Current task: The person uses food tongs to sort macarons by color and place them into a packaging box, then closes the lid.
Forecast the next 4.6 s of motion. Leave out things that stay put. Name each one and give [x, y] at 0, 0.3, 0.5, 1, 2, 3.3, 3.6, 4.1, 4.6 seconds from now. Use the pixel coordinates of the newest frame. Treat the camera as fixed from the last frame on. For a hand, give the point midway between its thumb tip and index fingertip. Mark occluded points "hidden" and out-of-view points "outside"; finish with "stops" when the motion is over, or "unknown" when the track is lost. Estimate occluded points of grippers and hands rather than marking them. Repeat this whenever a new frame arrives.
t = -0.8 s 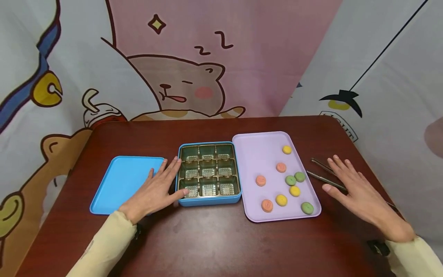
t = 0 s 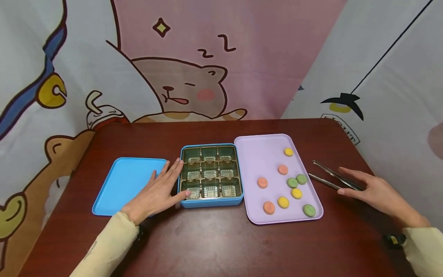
metal food tongs: [345, 184] [344, 183] [344, 183] [346, 183] [334, 184] [307, 191] [305, 191] [302, 189] [301, 189]
right hand: [346, 180] [349, 184] [350, 187] [354, 189] [339, 186] [314, 193] [311, 193] stops

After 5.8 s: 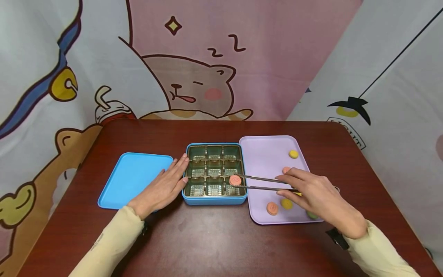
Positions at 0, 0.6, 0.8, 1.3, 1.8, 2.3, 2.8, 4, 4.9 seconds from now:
metal food tongs: [277, 185] [248, 184] [242, 184] [235, 185] [234, 186] [254, 178] [296, 175] [327, 179] [327, 176]
pink macaron: [235, 180] [208, 185] [202, 185] [197, 186] [197, 190] stops
right hand: [284, 188] [255, 187] [247, 187] [240, 188] [239, 188] [262, 182] [304, 181] [337, 184] [336, 182]

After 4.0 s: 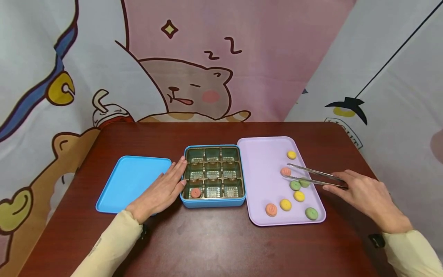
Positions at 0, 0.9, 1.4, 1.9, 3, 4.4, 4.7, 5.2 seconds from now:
metal food tongs: [325, 179] [325, 176] [325, 176] [322, 174] [291, 169] [247, 167] [240, 167] [236, 166]
pink macaron: [286, 172] [286, 170] [286, 169] [282, 165] [251, 162] [208, 168] [201, 169] [197, 169]
right hand: [335, 184] [334, 182] [334, 182] [332, 180] [301, 174] [255, 170] [247, 170] [240, 168]

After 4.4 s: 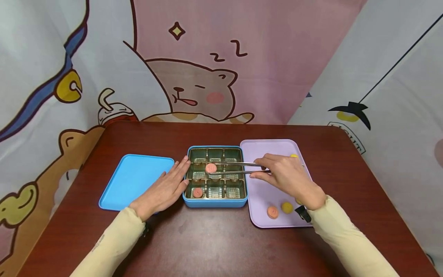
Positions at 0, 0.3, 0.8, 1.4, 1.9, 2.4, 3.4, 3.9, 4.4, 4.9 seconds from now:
metal food tongs: [250, 168] [243, 168] [239, 167] [239, 167] [248, 167] [273, 171] [305, 185] [314, 193] [319, 199] [320, 208]
pink macaron: [211, 168] [204, 169] [200, 168] [197, 176] stops
right hand: [258, 172] [250, 171] [243, 169] [242, 169] [254, 172] [281, 176] [315, 194] [325, 200] [328, 206] [329, 211]

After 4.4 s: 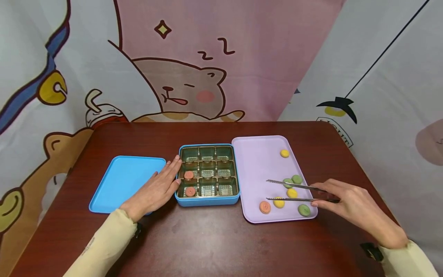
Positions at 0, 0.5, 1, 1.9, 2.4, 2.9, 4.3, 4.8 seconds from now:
metal food tongs: [309, 193] [310, 201] [307, 201] [302, 196] [303, 194] [296, 185] [241, 154] [227, 152]
pink macaron: [265, 207] [265, 207] [265, 207] [262, 197] [263, 194] [256, 184] [205, 154] [192, 154]
right hand: [318, 199] [319, 204] [315, 205] [311, 199] [311, 198] [305, 190] [249, 158] [233, 156]

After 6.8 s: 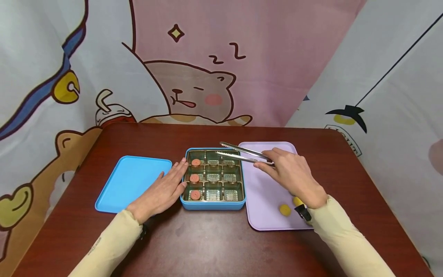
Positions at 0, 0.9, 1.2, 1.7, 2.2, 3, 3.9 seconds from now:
metal food tongs: [255, 157] [301, 167] [312, 171] [322, 174] [321, 176] [318, 175] [310, 174]
yellow macaron: [292, 160] [292, 160] [292, 160] [292, 160] [290, 161] [286, 163] [277, 161]
right hand: [264, 162] [311, 173] [321, 177] [332, 179] [330, 182] [327, 182] [321, 181]

